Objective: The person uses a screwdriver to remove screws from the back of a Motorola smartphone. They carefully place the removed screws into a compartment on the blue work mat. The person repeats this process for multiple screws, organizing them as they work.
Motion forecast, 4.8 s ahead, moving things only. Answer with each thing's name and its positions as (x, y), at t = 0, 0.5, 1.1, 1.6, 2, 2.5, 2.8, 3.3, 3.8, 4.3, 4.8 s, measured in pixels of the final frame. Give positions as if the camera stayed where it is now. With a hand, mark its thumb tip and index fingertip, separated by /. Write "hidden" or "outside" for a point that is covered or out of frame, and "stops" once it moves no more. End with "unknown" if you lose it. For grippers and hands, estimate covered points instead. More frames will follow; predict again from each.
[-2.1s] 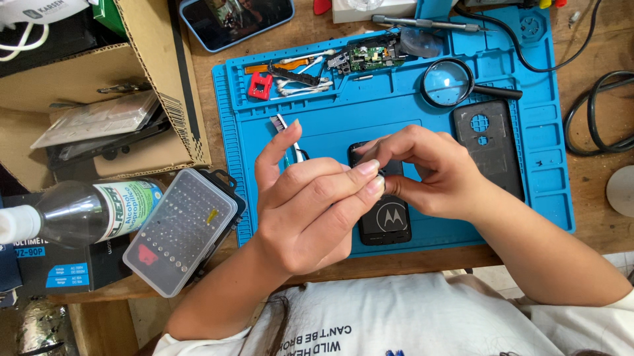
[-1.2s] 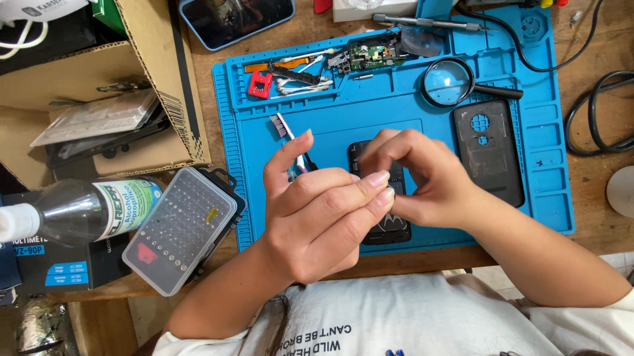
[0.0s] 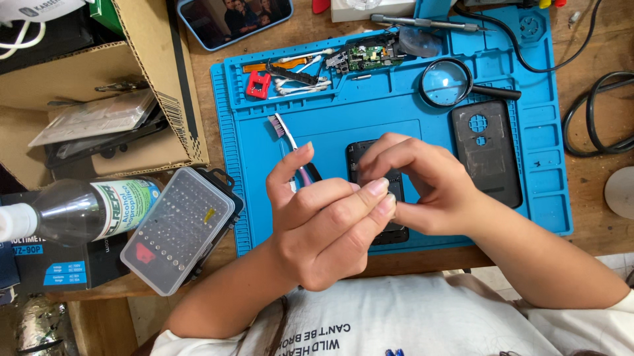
red and black precision screwdriver: hidden hidden hidden hidden (398, 185) (395, 179) (393, 179) (388, 180) (385, 181) (403, 166) (532, 112)
left hand: (374, 208)/(388, 206) (383, 208)/(393, 206) (381, 205)/(390, 203) (374, 208)/(391, 204) (378, 216)/(401, 214) (359, 208)/(398, 202) (366, 201)/(390, 195) (366, 192)/(384, 192) (370, 185)/(385, 188) (375, 173)/(400, 149) (360, 184)/(341, 175)
right hand: (376, 206)/(374, 181) (387, 207)/(390, 181) (384, 204)/(392, 181) (391, 193)/(372, 168) (380, 213)/(377, 192) (373, 203)/(376, 180) (392, 192)/(385, 175) (378, 190)/(360, 155) (373, 188)/(353, 167) (369, 184)/(376, 178) (459, 120)/(469, 123)

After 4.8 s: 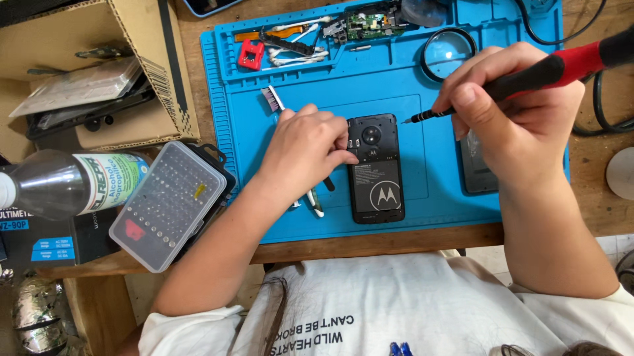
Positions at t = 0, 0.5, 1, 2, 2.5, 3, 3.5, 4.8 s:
red and black precision screwdriver: (540, 76) outside outside outside (551, 170) (410, 145) stops
left hand: (355, 161)/(336, 152) (393, 152)/(371, 147) (567, 133)/(562, 138) (588, 117)/(587, 122) (445, 131)/(439, 134) (362, 120)/(378, 122) (367, 122)/(375, 126) (361, 115)/(369, 116)
right hand: (461, 86)/(471, 90) outside outside outside (521, 156)/(505, 158) (373, 124)/(365, 118) (379, 126)/(371, 124) (387, 134)/(369, 130)

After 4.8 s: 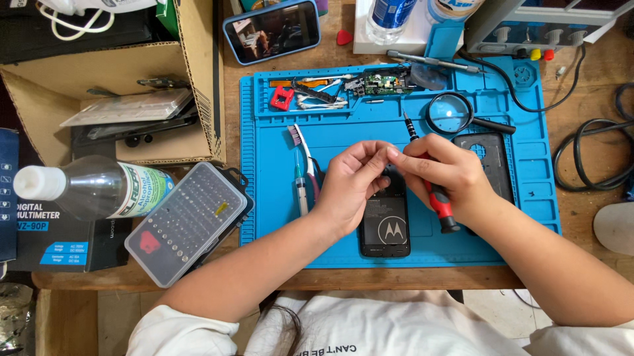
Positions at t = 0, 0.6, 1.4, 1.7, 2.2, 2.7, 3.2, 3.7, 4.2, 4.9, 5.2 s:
red and black precision screwdriver: (432, 178) (437, 181) (481, 192) (496, 176) (478, 170) (476, 176) (474, 175) (480, 160) (486, 149) stops
left hand: (387, 148)/(393, 150) (381, 150)/(388, 153) (382, 152)/(388, 153) (375, 145)/(382, 145) (365, 142)/(372, 140) (371, 148)/(373, 146) (373, 149)/(374, 148) (370, 145)/(372, 145) (376, 146)/(377, 145) stops
right hand: (407, 167)/(393, 161) (409, 166)/(395, 158) (496, 226)/(467, 172) (509, 197)/(522, 162) (559, 191)/(496, 162) (554, 205)/(491, 173) (555, 203)/(488, 170) (481, 171)/(498, 142) (470, 155)/(499, 125) stops

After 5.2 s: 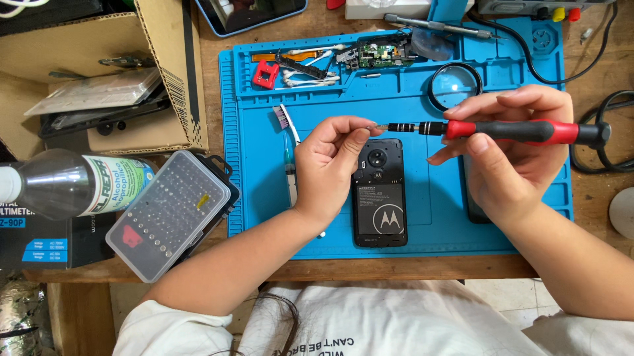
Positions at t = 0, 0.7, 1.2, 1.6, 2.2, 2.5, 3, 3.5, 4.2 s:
red and black precision screwdriver: (497, 131) (496, 127) (462, 149) (478, 139) (466, 144) (468, 148) (469, 145) (478, 131) (459, 131)
tiny phone screw: (378, 127) (387, 138) (390, 162) (407, 153) (401, 157) (401, 161) (401, 158) hidden hidden
left hand: (365, 130)/(372, 127) (352, 112)/(355, 103) (333, 102)/(334, 116) (380, 125)/(388, 120) (370, 139)/(387, 127) (372, 136)/(385, 127) (373, 135)/(386, 126) (377, 141)/(391, 127) (451, 144)/(477, 113)
right hand: (478, 139)/(512, 103) (473, 134)/(534, 87) (445, 152)/(470, 112) (473, 140)/(462, 132) (466, 139)/(457, 140) (466, 144)/(457, 143) (455, 145)/(451, 142) (427, 141)/(478, 112) (418, 143)/(452, 120)

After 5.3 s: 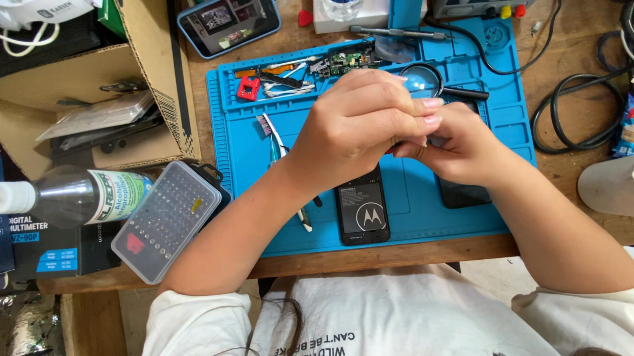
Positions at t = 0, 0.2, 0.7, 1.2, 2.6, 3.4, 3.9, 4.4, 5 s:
left hand: (420, 124)/(429, 125) (410, 122)/(426, 121) (417, 132)/(429, 127) (412, 129)/(419, 128) (410, 122)/(424, 127) (412, 133)/(423, 126) (413, 139)/(424, 131) (413, 131)/(423, 129) (413, 142)/(421, 136)
right hand: (398, 148)/(395, 149) (381, 163)/(411, 131) (385, 159)/(422, 128) (391, 163)/(401, 135) (401, 147)/(402, 132) (385, 163)/(417, 124) (387, 162)/(418, 123) (386, 160)/(410, 129) (385, 164)/(419, 124)

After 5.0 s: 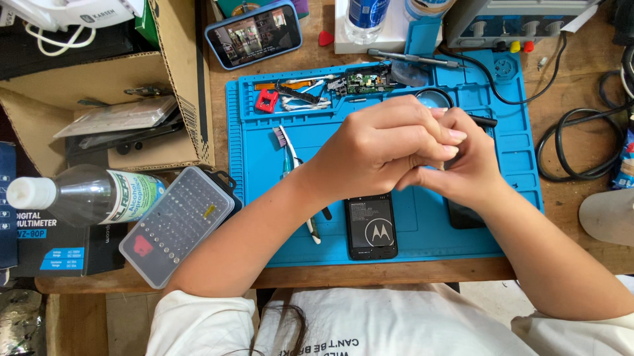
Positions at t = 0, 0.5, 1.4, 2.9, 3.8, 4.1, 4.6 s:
left hand: (438, 163)/(445, 158) (437, 155)/(447, 157) (429, 147)/(433, 156) (433, 150)/(441, 159) (432, 142)/(437, 156) (435, 141)/(440, 154) (439, 152)/(442, 165)
right hand: (399, 181)/(435, 146) (414, 186)/(430, 132) (415, 167)/(418, 149) (419, 179)/(429, 141) (410, 175)/(420, 170) (416, 170)/(430, 167) (425, 167)/(430, 173)

